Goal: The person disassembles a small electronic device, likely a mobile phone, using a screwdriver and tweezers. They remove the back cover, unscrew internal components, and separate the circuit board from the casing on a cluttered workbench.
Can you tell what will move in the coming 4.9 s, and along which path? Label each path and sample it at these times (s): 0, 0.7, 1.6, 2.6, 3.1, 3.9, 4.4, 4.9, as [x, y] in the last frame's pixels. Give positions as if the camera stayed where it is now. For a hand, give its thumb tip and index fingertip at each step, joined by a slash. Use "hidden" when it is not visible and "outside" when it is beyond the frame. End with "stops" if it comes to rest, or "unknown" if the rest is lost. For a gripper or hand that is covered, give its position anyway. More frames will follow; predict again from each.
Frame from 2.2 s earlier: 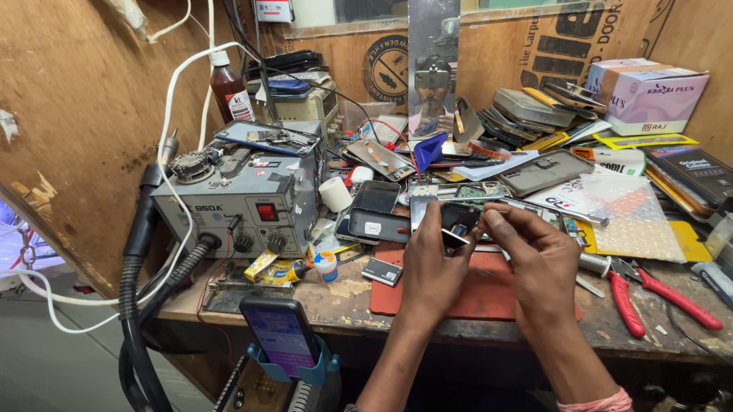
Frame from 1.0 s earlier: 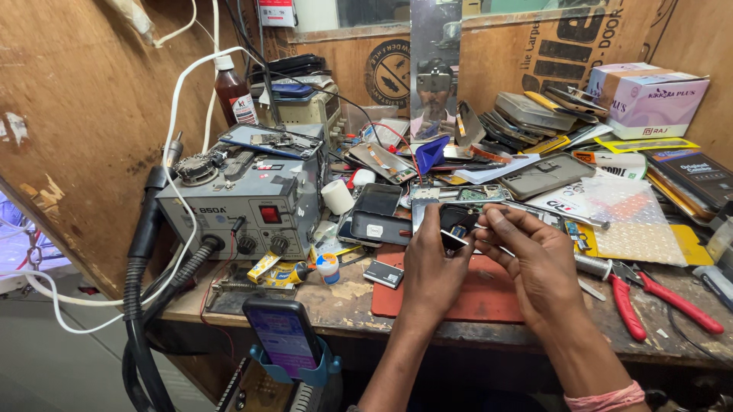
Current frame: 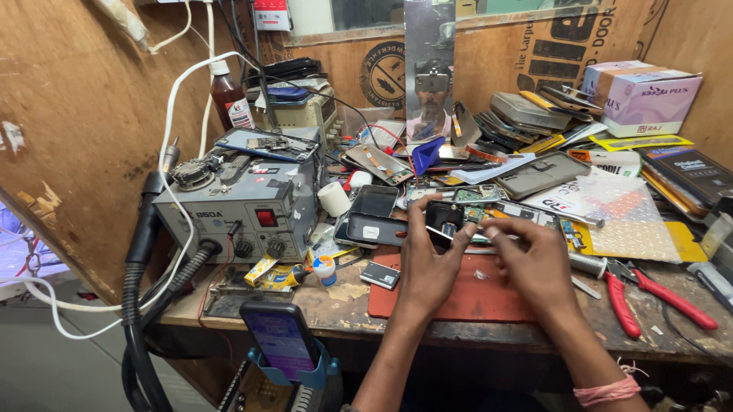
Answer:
black phone casing frame: [442, 221] [448, 229] [454, 235] [453, 240] [454, 242] [458, 236] [470, 228] [479, 234]
phone circuit board with screen: [440, 233] hidden [464, 241] hidden hidden [453, 236] [462, 231] [476, 234]
left hand: [473, 227]/[441, 198] [462, 212]/[443, 192] [467, 216]/[454, 192] [451, 216]/[443, 193] [449, 218]/[439, 204] [424, 212]/[436, 205] [450, 235]/[444, 203] [472, 232]/[448, 204]
right hand: [488, 231]/[482, 222] [462, 258]/[458, 238] [471, 255]/[471, 226] [466, 263]/[461, 232] [460, 266]/[456, 229] [467, 247]/[464, 225] [486, 230]/[467, 236] [501, 225]/[474, 229]

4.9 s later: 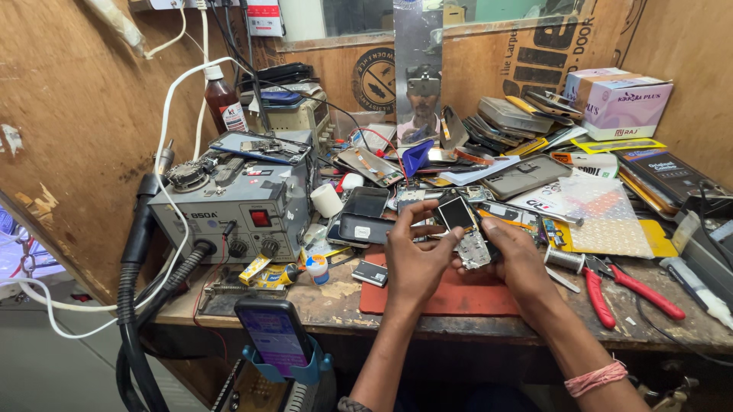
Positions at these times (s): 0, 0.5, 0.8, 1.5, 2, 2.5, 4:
phone circuit board with screen: [465, 231] [477, 228] [480, 223] [477, 228] [477, 226] [480, 225] [472, 225]
left hand: [461, 229]/[438, 202] [485, 270]/[453, 193] [500, 261]/[453, 192] [469, 239]/[442, 192] [469, 230]/[448, 198] [472, 228]/[443, 189] [433, 221]/[431, 200]
right hand: [488, 222]/[463, 226] [499, 217]/[474, 217] [487, 217]/[469, 227] [492, 216]/[471, 240] [495, 213]/[469, 241] [501, 211]/[472, 238] [475, 237]/[466, 213]

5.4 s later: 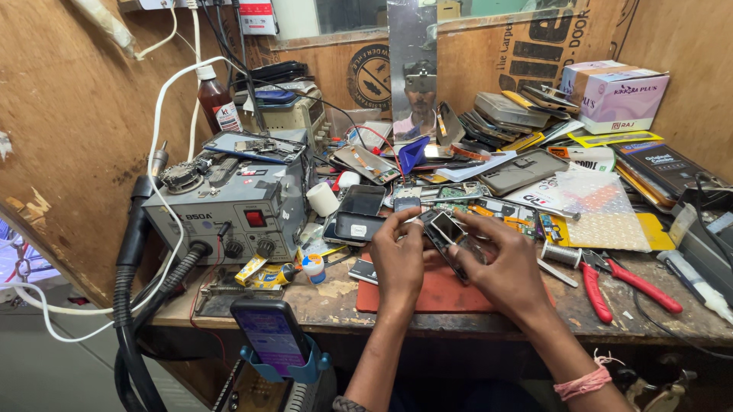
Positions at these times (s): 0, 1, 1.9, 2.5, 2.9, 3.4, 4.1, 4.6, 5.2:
black phone casing frame: [448, 245] [427, 236] [446, 244] [447, 247] [457, 255] [454, 257] [447, 255] stops
phone circuit board with screen: [456, 237] [430, 232] [448, 237] [450, 238] [460, 243] stops
left hand: [417, 222]/[420, 209] [389, 215]/[391, 206] [410, 223]/[401, 213] [417, 225]/[409, 214] [420, 239]/[418, 219] [419, 242]/[413, 222] [418, 241]/[411, 221] [415, 242]/[415, 217] [416, 241]/[421, 219]
right hand: [455, 251]/[460, 213] [470, 264]/[473, 258] [479, 228]/[487, 223] [454, 228]/[455, 220] [496, 207]/[492, 204] [493, 238]/[494, 228] [477, 270]/[460, 255] [465, 270]/[465, 259] [476, 264]/[475, 258]

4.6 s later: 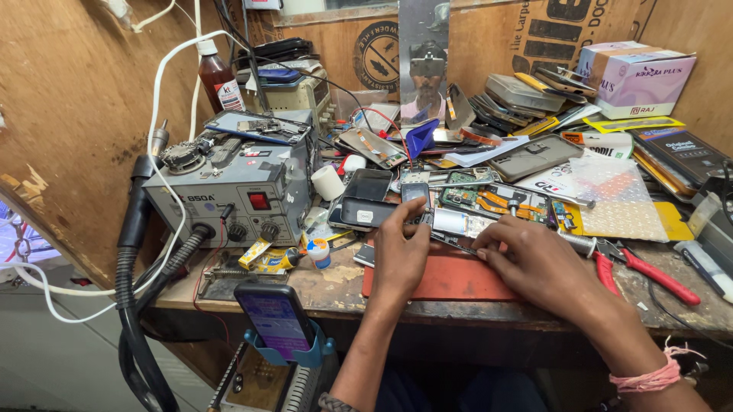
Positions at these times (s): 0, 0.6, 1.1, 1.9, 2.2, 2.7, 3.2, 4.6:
black phone casing frame: [457, 239] [456, 240] [459, 241] [452, 226] [445, 225] [445, 222] [446, 223] [452, 224]
left hand: [424, 225]/[423, 199] [424, 224]/[430, 201] [424, 223]/[426, 201] [430, 225]/[434, 198] [429, 229]/[433, 198] [435, 230]/[433, 198] [435, 232]/[434, 197] [446, 229]/[442, 193]
right hand: [475, 255]/[475, 243] [487, 249]/[486, 242] [494, 254]/[496, 244] [462, 229]/[466, 197] [455, 232]/[452, 224] [459, 227]/[453, 223] [464, 227]/[459, 222] [468, 232]/[467, 221]

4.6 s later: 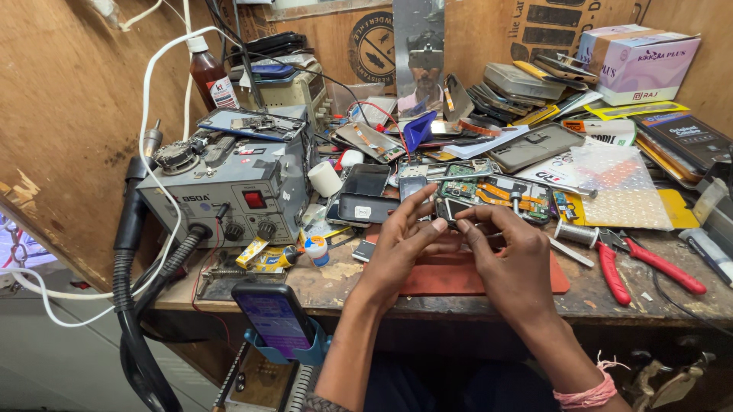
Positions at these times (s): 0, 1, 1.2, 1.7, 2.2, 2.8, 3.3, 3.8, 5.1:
black phone casing frame: [448, 217] [448, 220] [449, 221] [455, 223] [449, 227] [437, 216] [452, 224] [448, 223] [402, 191]
phone circuit board with screen: [460, 213] [467, 210] [467, 210] [463, 213] [458, 215] [456, 208] [482, 193] [499, 198] [452, 247]
left hand: [441, 223]/[438, 186] [437, 225]/[436, 196] [436, 226]/[435, 196] [424, 223]/[426, 196] [426, 225]/[425, 196] [436, 222]/[432, 195] [428, 229]/[427, 193] [425, 229]/[424, 194] [395, 206]/[378, 192]
right hand: [464, 225]/[463, 215] [466, 225]/[470, 219] [465, 227]/[469, 221] [472, 251]/[472, 240] [441, 244]/[449, 192] [447, 228]/[447, 193] [481, 196]/[481, 172] [527, 168]/[495, 163] [450, 229]/[442, 220]

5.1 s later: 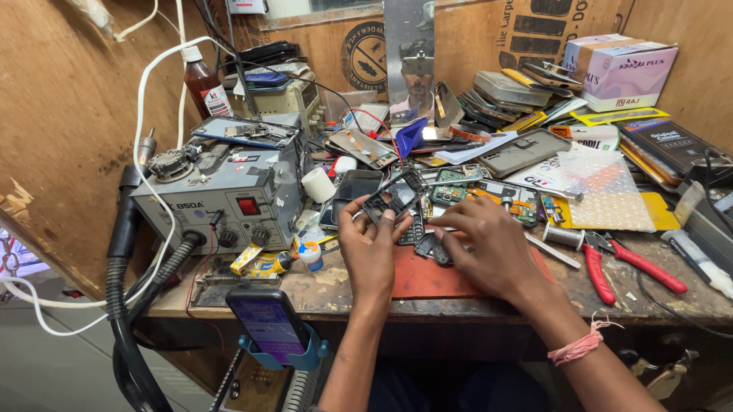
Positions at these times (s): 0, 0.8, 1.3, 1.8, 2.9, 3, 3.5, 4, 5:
black phone casing frame: [395, 197] [405, 200] [434, 206] [432, 213] [433, 216] [432, 217] [433, 218] [435, 219] [435, 201]
silver pen-shaped metal tool: [543, 189] [540, 187] [523, 143] [460, 193] [459, 220] [464, 210] [467, 205] [468, 203] [461, 216]
left hand: [388, 211]/[372, 198] [415, 219]/[393, 195] [410, 220]/[407, 192] [425, 227]/[414, 198] [433, 231]/[424, 194] [434, 233]/[425, 194] [434, 235]/[427, 197] [435, 238]/[431, 199] [427, 224]/[414, 188]
right hand: [443, 234]/[435, 225] [553, 196]/[556, 178] [541, 159]/[543, 150] [494, 169]/[465, 178] [435, 222]/[435, 211] [442, 214]/[440, 209] [448, 207]/[442, 206] [449, 206]/[444, 206] [454, 210]/[464, 208]

